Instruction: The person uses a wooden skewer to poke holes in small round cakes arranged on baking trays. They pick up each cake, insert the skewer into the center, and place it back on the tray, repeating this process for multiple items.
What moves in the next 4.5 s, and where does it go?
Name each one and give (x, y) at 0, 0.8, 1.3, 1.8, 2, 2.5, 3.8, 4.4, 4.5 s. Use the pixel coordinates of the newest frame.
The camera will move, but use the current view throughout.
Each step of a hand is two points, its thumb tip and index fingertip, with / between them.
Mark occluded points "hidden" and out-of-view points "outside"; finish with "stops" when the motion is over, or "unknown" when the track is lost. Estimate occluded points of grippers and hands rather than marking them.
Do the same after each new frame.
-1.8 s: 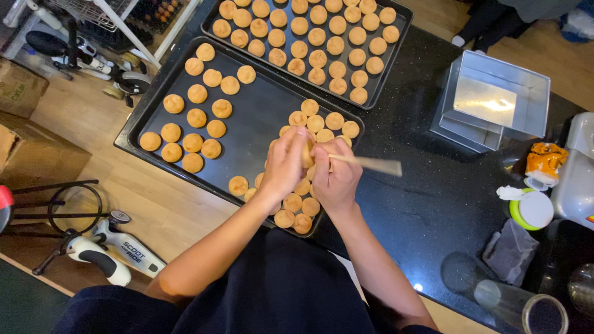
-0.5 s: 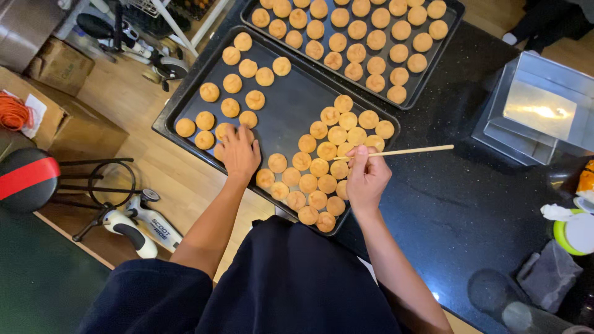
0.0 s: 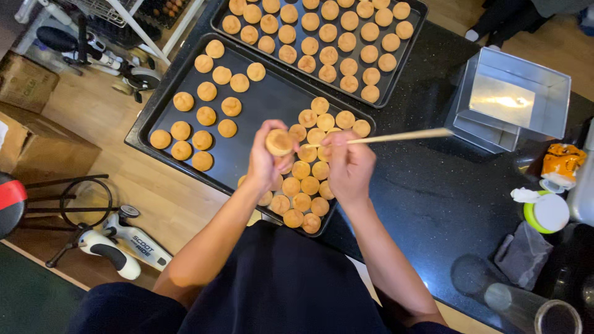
wooden skewer: (382, 138) (386, 146) (369, 153) (347, 155) (353, 148) (354, 140) (347, 121) (368, 131) (369, 131)
small round golden cake: (279, 142) (315, 150) (314, 154) (291, 149) (281, 150) (259, 152) stops
left hand: (265, 127)/(281, 132) (306, 125)/(324, 140) (306, 128)/(320, 146) (285, 128)/(294, 140) (276, 136)/(264, 132) (238, 123)/(225, 111) (301, 125)/(304, 145) (276, 123)/(255, 119) (267, 114)/(243, 108)
right hand: (337, 138)/(326, 146) (346, 140)/(333, 147) (333, 145)/(325, 152) (321, 143)/(313, 148) (324, 141)/(316, 146) (326, 135)/(318, 142) (309, 130)/(308, 139) (337, 129)/(325, 140) (340, 128)/(327, 140)

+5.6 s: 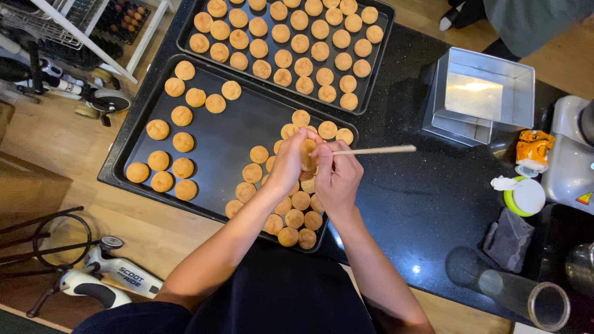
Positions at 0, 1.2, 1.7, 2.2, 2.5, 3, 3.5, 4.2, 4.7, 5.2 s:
wooden skewer: (367, 151) (352, 143) (355, 140) (353, 133) (377, 127) (404, 148) (412, 156) (412, 146) (415, 167) (402, 164)
small round golden cake: (308, 153) (305, 162) (272, 130) stops
small round golden cake: (215, 104) (215, 104) (215, 104) (231, 119) (280, 137) (314, 149) (325, 157) (329, 161) stops
left hand: (299, 128)/(318, 146) (299, 141)/(304, 154) (276, 123)/(264, 116) (237, 109)/(228, 105) (266, 111)/(287, 123) (307, 121)/(325, 139) (321, 129)/(338, 151) (322, 126)/(345, 155) stops
right hand: (323, 146)/(318, 155) (319, 146)/(312, 154) (327, 138)/(316, 149) (327, 130)/(315, 142) (331, 117)/(318, 127) (354, 133)/(343, 140) (362, 143)/(352, 154) (369, 142)/(354, 154) (363, 151)/(351, 159) (360, 154)/(343, 159)

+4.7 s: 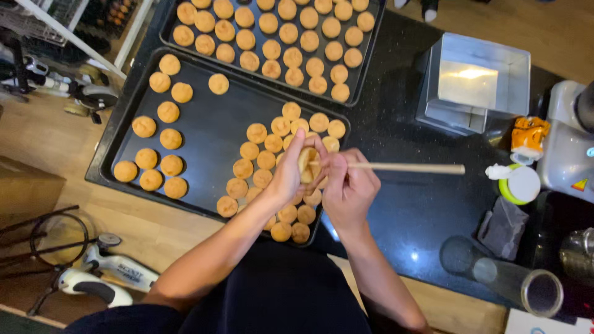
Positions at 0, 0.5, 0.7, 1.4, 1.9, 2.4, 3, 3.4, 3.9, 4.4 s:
wooden skewer: (388, 167) (378, 163) (374, 162) (379, 174) (379, 177) (385, 202) (384, 179) (365, 171) (355, 148) (352, 129)
small round golden cake: (307, 164) (309, 163) (309, 160) (316, 150) (317, 156) (323, 157) (326, 159) (293, 137) (251, 105) (250, 112)
small round golden cake: (218, 83) (218, 83) (218, 83) (218, 83) (218, 83) (218, 83) (218, 83) (218, 83) (218, 83) (249, 112)
left hand: (296, 127)/(320, 159) (298, 128)/(320, 157) (299, 125)/(321, 151) (307, 126)/(324, 165) (307, 134)/(327, 149) (307, 143)/(318, 142) (315, 142)/(332, 153) (284, 125)/(292, 132) (260, 97)/(244, 93) (241, 89)/(244, 91)
right hand: (336, 152)/(325, 160) (335, 154)/(319, 160) (336, 154)/(319, 156) (345, 158)/(328, 154) (349, 160)/(331, 158) (348, 169)/(336, 170) (352, 163)/(335, 165) (338, 155)/(323, 161) (327, 140)/(315, 149) (325, 124)/(312, 133)

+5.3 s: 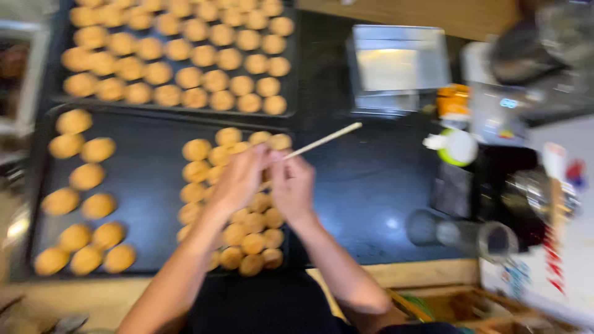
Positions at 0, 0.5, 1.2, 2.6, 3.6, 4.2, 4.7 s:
wooden skewer: (318, 143) (332, 160) (327, 165) (254, 187) (234, 199) (253, 183) (263, 190)
small round golden cake: (97, 150) (97, 150) (97, 150) (190, 186) hidden (171, 254) (171, 254)
small round golden cake: (119, 259) (119, 259) (119, 259) (119, 259) (119, 259) (140, 244) (173, 237)
left hand: (262, 146)/(268, 163) (274, 149)/(282, 160) (212, 125)/(191, 119) (175, 160)/(208, 172) (194, 205)/(206, 210) (154, 237)/(124, 239) (143, 230)/(177, 226)
right hand: (275, 152)/(268, 160) (294, 159)/(283, 169) (300, 163)/(288, 175) (204, 180)/(200, 185) (217, 203)/(219, 211) (229, 199)/(230, 211) (223, 213)/(221, 226)

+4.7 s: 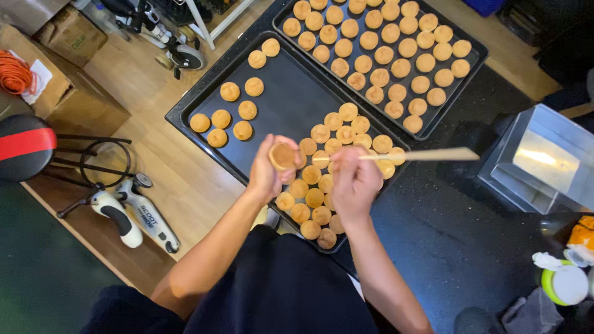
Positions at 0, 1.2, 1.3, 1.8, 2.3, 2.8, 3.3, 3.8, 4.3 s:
wooden skewer: (394, 157) (384, 160) (391, 156) (387, 152) (383, 149) (373, 129) (363, 148) (338, 145) (390, 153)
small round golden cake: (282, 156) hidden hidden hidden (268, 152) stops
small round golden cake: (242, 131) (242, 131) (242, 131) (242, 131) (242, 131) (278, 139) (304, 142) (297, 142) (292, 142)
left hand: (269, 136)/(291, 150) (329, 148)/(332, 165) (326, 145)/(334, 164) (321, 148)/(330, 162) (284, 151)/(268, 144) (273, 123)/(283, 128) (301, 119)/(319, 133) (312, 131)/(318, 144) (300, 137)/(288, 133)
right hand: (349, 153)/(337, 164) (344, 159)/(337, 167) (352, 157)/(341, 166) (336, 159)/(331, 163) (346, 153)/(338, 165) (340, 131)/(332, 143) (317, 136)/(312, 142) (325, 139)/(322, 146) (362, 144)/(348, 153)

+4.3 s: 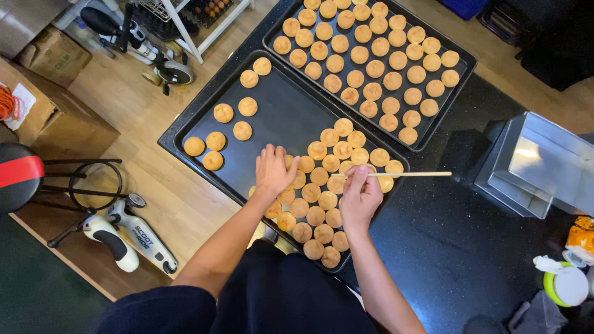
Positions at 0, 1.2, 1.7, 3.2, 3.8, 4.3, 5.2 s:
wooden skewer: (392, 174) (379, 150) (395, 173) (369, 154) (366, 175) (384, 162) (352, 176)
small round golden cake: (242, 131) hidden (315, 151) hidden (295, 150) stops
small round golden cake: (248, 107) (248, 107) (248, 107) (308, 152) (323, 156) (322, 164) (319, 156)
left hand: (297, 156)/(284, 152) (314, 145)/(325, 162) (308, 135)/(310, 144) (300, 129)/(319, 145) (314, 139)/(325, 159) (314, 141)/(331, 163) (314, 140)/(323, 159)
right hand: (363, 166)/(349, 174) (332, 157)/(325, 168) (366, 160)/(351, 167) (323, 146)/(318, 153) (334, 158)/(329, 165) (350, 156)/(338, 163) (326, 161)/(324, 167)

